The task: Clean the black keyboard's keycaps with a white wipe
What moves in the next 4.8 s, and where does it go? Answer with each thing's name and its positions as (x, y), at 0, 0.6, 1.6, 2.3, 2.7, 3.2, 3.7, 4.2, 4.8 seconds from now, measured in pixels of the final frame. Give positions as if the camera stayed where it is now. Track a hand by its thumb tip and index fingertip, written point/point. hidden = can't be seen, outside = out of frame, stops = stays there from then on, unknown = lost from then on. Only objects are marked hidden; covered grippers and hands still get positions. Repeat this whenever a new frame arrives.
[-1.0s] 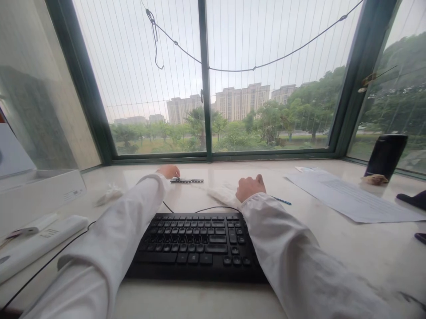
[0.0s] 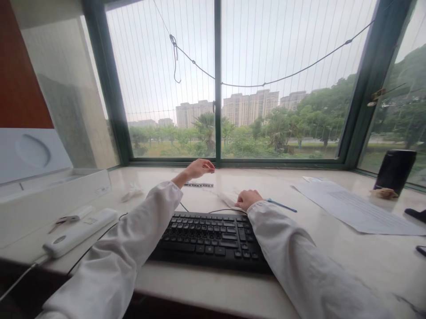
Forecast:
white wipe: (228, 198) (223, 191) (219, 195) (220, 199) (220, 201) (220, 201) (220, 204) (221, 202) (238, 199)
black keycap: (212, 170) (218, 191) (213, 184) (217, 188) (219, 188) hidden hidden hidden (207, 185)
left hand: (216, 171)/(214, 171) (222, 190)/(223, 189) (220, 185)/(215, 181) (221, 190)/(219, 186) (221, 192)/(221, 187) (218, 192)/(220, 186) (218, 193)/(220, 186) (218, 191)/(218, 181) (211, 188)/(212, 183)
right hand: (236, 204)/(239, 205) (222, 192)/(218, 186) (219, 187)/(214, 182) (218, 188)/(219, 187) (220, 188)/(220, 186) (219, 184)/(219, 185) (218, 187)/(217, 187) (221, 184)/(220, 186) (232, 186)/(234, 182)

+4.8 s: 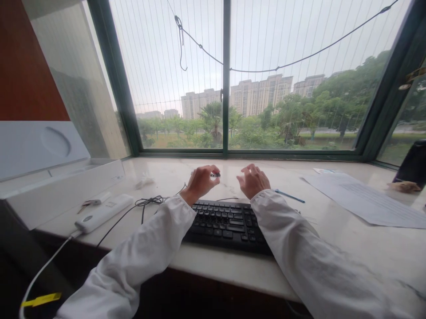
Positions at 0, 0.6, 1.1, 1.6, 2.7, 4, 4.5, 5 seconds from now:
white wipe: (245, 189) (264, 187) stops
black keycap: (215, 175) (184, 198) (179, 208) (179, 209) (180, 211) (178, 210) (186, 210) hidden
left hand: (219, 177)/(220, 173) (183, 199)/(186, 195) (178, 212)/(181, 207) (179, 213)/(183, 208) (176, 207)/(182, 211) (179, 208)/(181, 209) (187, 207)/(189, 208) (191, 168)/(192, 168)
right hand: (240, 176)/(242, 173) (232, 181)/(231, 184) (230, 183)/(231, 186) (230, 184)/(230, 187) (228, 187)/(228, 189) (236, 183)/(236, 185) (239, 181)/(239, 184) (250, 179)/(251, 181)

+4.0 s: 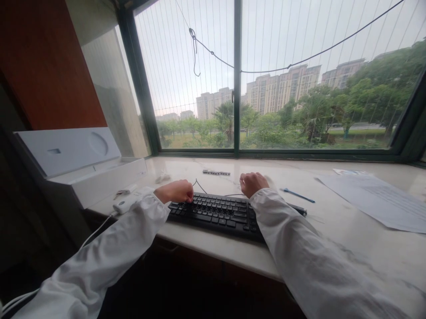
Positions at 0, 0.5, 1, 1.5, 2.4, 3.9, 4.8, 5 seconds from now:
white wipe: (270, 182) (270, 182) (270, 182) (270, 182) (270, 182) (226, 187) (225, 191) (225, 191)
black keycap: (204, 172) (204, 172) (204, 172) (204, 172) (224, 165) (230, 173) stops
left hand: (190, 200)/(192, 201) (197, 199)/(198, 200) (202, 166)/(203, 166) (210, 169)/(207, 168) (229, 163)/(226, 166) (234, 176)/(232, 173) stops
right hand: (243, 180)/(243, 183) (245, 178)/(246, 182) (257, 177)/(258, 179) (257, 178)/(258, 180) (268, 184)/(269, 184) (233, 170)/(234, 169) (231, 175)/(235, 175) (232, 176)/(235, 173)

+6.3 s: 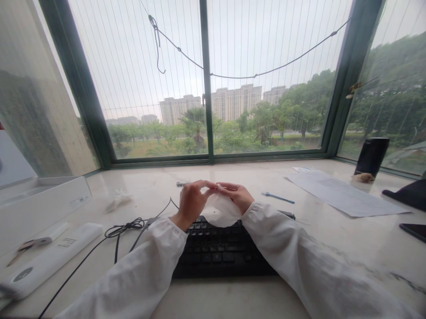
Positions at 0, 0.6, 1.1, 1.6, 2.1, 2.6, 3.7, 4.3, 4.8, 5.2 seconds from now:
white wipe: (221, 209) (222, 211) (222, 212) (221, 212) (222, 212) (223, 213) (215, 191) (250, 198) stops
black keycap: (216, 187) (217, 189) (217, 192) (216, 192) (216, 191) (217, 191) (188, 188) (160, 226) (158, 232) (159, 233)
left hand: (216, 189)/(217, 187) (217, 191)/(216, 189) (219, 194)/(220, 191) (219, 195)/(219, 190) (218, 196)/(219, 191) (218, 196)/(218, 191) (189, 193)/(191, 190) (159, 230)/(163, 224) (156, 238)/(162, 232) (157, 238)/(163, 232)
right hand: (217, 188)/(215, 185) (217, 188)/(216, 187) (216, 190)/(215, 190) (216, 190)/(214, 189) (216, 191)/(214, 189) (216, 192)/(214, 189) (220, 194)/(219, 188) (217, 201)/(214, 198) (218, 202)/(214, 203) (218, 202)/(215, 203)

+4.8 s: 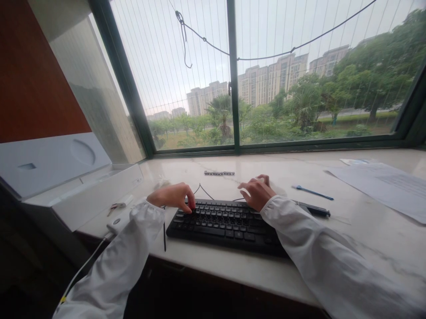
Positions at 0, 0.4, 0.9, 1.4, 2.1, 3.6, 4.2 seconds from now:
left hand: (190, 213)/(195, 209) (191, 213)/(195, 210) (191, 213)/(195, 210) (191, 212)/(195, 209) (191, 213)/(196, 209) (190, 186)/(190, 185) (209, 170)/(203, 172)
right hand: (242, 190)/(239, 191) (242, 191)/(239, 192) (242, 191)/(238, 192) (242, 191)/(239, 193) (242, 191)/(239, 194) (246, 186)/(244, 190) (252, 181)/(251, 187)

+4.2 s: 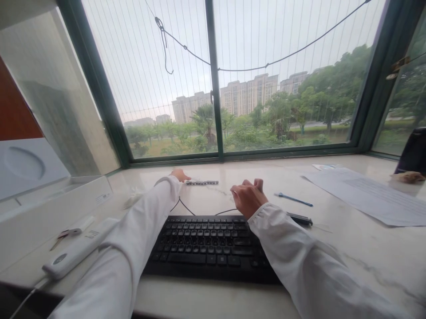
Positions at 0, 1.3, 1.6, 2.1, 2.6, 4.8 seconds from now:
white wipe: (225, 191) (233, 193) (230, 199) (227, 210) (228, 210) (230, 201)
black keycap: (187, 182) (216, 192) (218, 192) (218, 191) (218, 192) (219, 186)
left hand: (192, 180)/(185, 181) (220, 196)/(220, 187) (223, 197)/(222, 186) (223, 198)/(221, 187) (222, 198)/(221, 190) (219, 190)/(218, 185)
right hand: (235, 191)/(235, 197) (225, 188)/(224, 189) (230, 177)/(218, 185) (218, 194)/(220, 191) (220, 195)/(218, 194) (234, 180)/(230, 180)

